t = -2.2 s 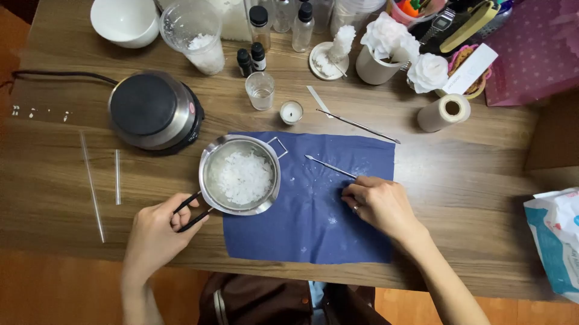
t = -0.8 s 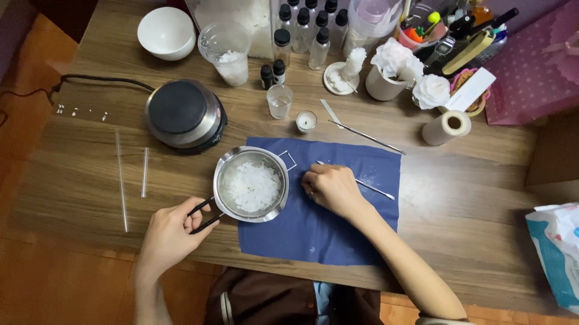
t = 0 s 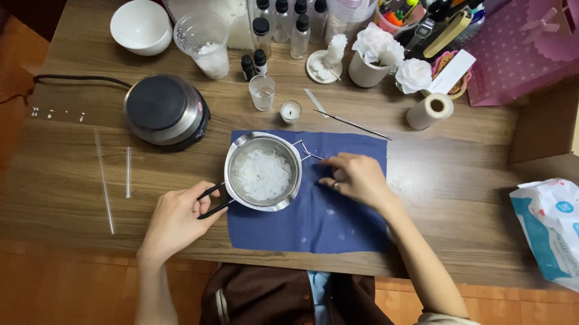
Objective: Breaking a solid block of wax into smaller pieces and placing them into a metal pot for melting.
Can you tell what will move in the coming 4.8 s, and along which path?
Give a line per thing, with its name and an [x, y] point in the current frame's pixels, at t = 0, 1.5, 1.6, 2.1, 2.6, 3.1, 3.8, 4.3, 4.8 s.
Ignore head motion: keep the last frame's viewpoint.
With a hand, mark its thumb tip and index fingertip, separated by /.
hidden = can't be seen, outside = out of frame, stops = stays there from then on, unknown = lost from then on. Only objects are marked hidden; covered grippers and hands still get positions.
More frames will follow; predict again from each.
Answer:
steel melting pot with black handle: [262, 172] [257, 174] [257, 175] [262, 173] [294, 162] [300, 171] stops
double-ended metal carving tool: [320, 159] [317, 157] [315, 156] hidden hidden hidden [373, 160] [352, 161] [357, 149]
white wax block: hidden hidden hidden hidden hidden [311, 169] [313, 168] [307, 161] [305, 156]
left hand: [217, 213]/[217, 198] [221, 213]/[213, 205] [221, 212]/[214, 204] [227, 209]/[217, 202] [252, 198]/[253, 185] [251, 195]/[259, 178] [303, 156]/[318, 137] [315, 172]/[310, 139] [301, 156]/[315, 141]
right hand: [326, 181]/[323, 166] [320, 165]/[321, 164] [319, 164]/[320, 162] [311, 156]/[322, 159] [326, 159]/[329, 160] [318, 163]/[317, 157] [298, 174]/[300, 145] [343, 163]/[350, 157] [361, 152]/[365, 154]

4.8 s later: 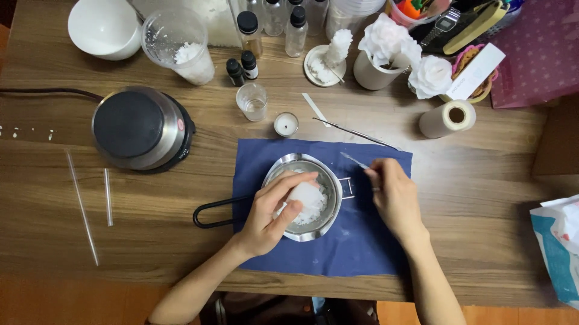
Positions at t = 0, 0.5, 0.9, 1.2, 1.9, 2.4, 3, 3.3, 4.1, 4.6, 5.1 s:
double-ended metal carving tool: [364, 166] [371, 200] [379, 225] [345, 221] [355, 224] [350, 228] [354, 229] [354, 227] [353, 226] [346, 216] [332, 216]
white wax block: [305, 197] [309, 200] [310, 207] [302, 201] [323, 216] [326, 217] [323, 223] [312, 212] [321, 215] [310, 207] [309, 203]
left hand: [300, 200]/[316, 176] [305, 208]/[319, 184] [320, 225]/[316, 187] [311, 219]/[306, 182] [328, 232]/[320, 186] [330, 230]/[325, 202] [326, 235]/[324, 211] [322, 222]/[320, 195] [325, 235]/[334, 207] [320, 221]/[323, 189] [317, 216]/[320, 183]
right hand: [368, 170]/[373, 171] [366, 202]/[370, 194] [355, 216]/[353, 210] [348, 227]/[337, 208] [324, 236]/[328, 196] [321, 236]/[330, 202] [321, 240]/[323, 209] [330, 246]/[340, 194] [327, 230]/[334, 201] [347, 218]/[336, 205] [334, 218]/[331, 213]

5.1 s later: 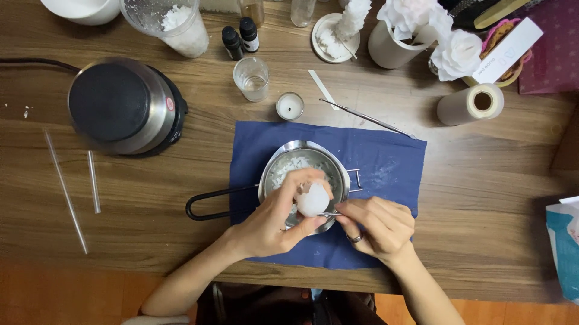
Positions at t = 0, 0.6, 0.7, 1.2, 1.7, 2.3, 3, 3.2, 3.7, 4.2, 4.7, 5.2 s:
double-ended metal carving tool: [338, 214] [351, 214] [351, 213] [352, 214] [352, 214] [353, 216] [356, 234] [357, 235] [356, 242] [356, 244] [357, 231] [355, 233]
white wax block: [313, 200] [312, 203] [312, 203] [312, 208] [308, 210] [314, 206] [315, 206] [315, 207] [311, 195] [309, 189] [317, 198] [318, 206]
left hand: [322, 215]/[326, 178] [329, 218]/[336, 187] [328, 217]/[336, 190] [331, 218]/[333, 197] [331, 212]/[326, 199] [318, 225]/[332, 183] [326, 216]/[327, 190] [328, 218]/[329, 192] [320, 212]/[323, 183] [306, 192]/[327, 170] [328, 223]/[322, 181] [334, 230]/[326, 188]
right hand: [340, 216]/[337, 210] [336, 216]/[331, 208] [335, 216]/[330, 206] [336, 215]/[331, 206] [337, 212]/[333, 203] [333, 212]/[336, 199] [337, 211]/[339, 215] [342, 211]/[339, 217] [345, 218]/[340, 222] [346, 227]/[343, 224] [339, 217]/[345, 206] [337, 217]/[334, 204]

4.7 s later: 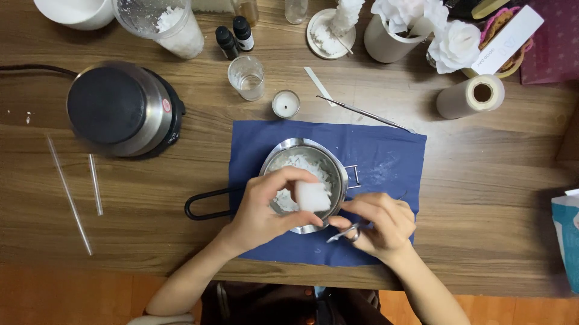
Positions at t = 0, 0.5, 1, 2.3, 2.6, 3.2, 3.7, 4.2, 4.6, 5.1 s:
double-ended metal carving tool: [355, 227] [353, 230] [352, 226] [353, 229] [362, 232] [358, 229] [352, 238] [357, 249] [352, 232] [346, 209]
white wax block: [312, 196] [314, 204] [317, 199] [326, 211] [328, 216] [327, 218] [327, 219] [326, 225] [323, 215] [302, 192]
left hand: [324, 221]/[317, 178] [331, 228]/[321, 185] [333, 218]/[327, 183] [329, 223]/[329, 189] [331, 227]/[332, 194] [331, 235]/[332, 203] [332, 239]/[333, 204] [329, 242]/[333, 216] [328, 234]/[322, 197] [312, 217]/[294, 179]
right hand: [336, 215]/[342, 203] [334, 214]/[330, 201] [336, 212]/[336, 200] [326, 224]/[332, 198] [330, 230]/[333, 203] [324, 235]/[339, 198] [326, 229]/[331, 206] [328, 239]/[329, 213] [329, 224]/[331, 198] [350, 210]/[344, 204]

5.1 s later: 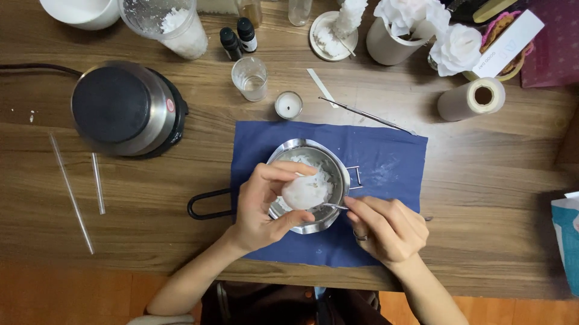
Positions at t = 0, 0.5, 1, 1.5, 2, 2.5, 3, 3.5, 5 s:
double-ended metal carving tool: [348, 209] [373, 218] [374, 226] [373, 226] [372, 223] [373, 222] [375, 221] [375, 221] [374, 214]
white wax block: [305, 191] [310, 196] [312, 200] [312, 202] [315, 206] [314, 208] [315, 207] [316, 208] [316, 202]
left hand: [315, 216]/[297, 179] [320, 223]/[312, 177] [327, 217]/[304, 180] [329, 211]/[305, 183] [331, 212]/[309, 185] [328, 214]/[310, 185] [328, 216]/[312, 187] [329, 217]/[314, 187] [324, 207]/[319, 181]
right hand: [352, 210]/[347, 203] [350, 212]/[348, 209] [354, 227]/[347, 213] [353, 228]/[343, 211] [358, 219]/[344, 209] [356, 220]/[344, 209] [351, 229]/[344, 210] [352, 218]/[344, 208] [352, 209]/[341, 207]

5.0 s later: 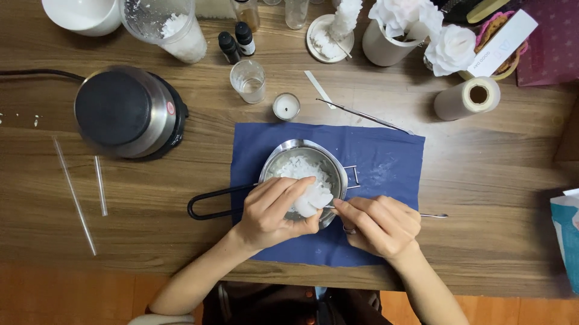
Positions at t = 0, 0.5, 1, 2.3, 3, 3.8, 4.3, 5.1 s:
double-ended metal carving tool: [371, 210] [370, 207] [368, 210] [370, 220] [359, 227] [367, 235] [363, 227] [366, 241]
white wax block: [313, 200] [314, 193] [319, 200] [320, 208] [331, 214] [333, 220] [332, 218] [329, 226]
left hand: [321, 205]/[316, 179] [321, 199]/[313, 173] [329, 206]/[317, 179] [326, 223]/[331, 190] [327, 220]/[333, 199] [331, 228]/[329, 206] [328, 232]/[324, 201] [331, 243]/[328, 207]
right hand: [349, 206]/[338, 204] [347, 197]/[342, 197] [338, 203]/[338, 198] [328, 233]/[349, 187] [331, 225]/[331, 200] [333, 231]/[333, 205] [325, 248]/[331, 199] [331, 242]/[335, 214]

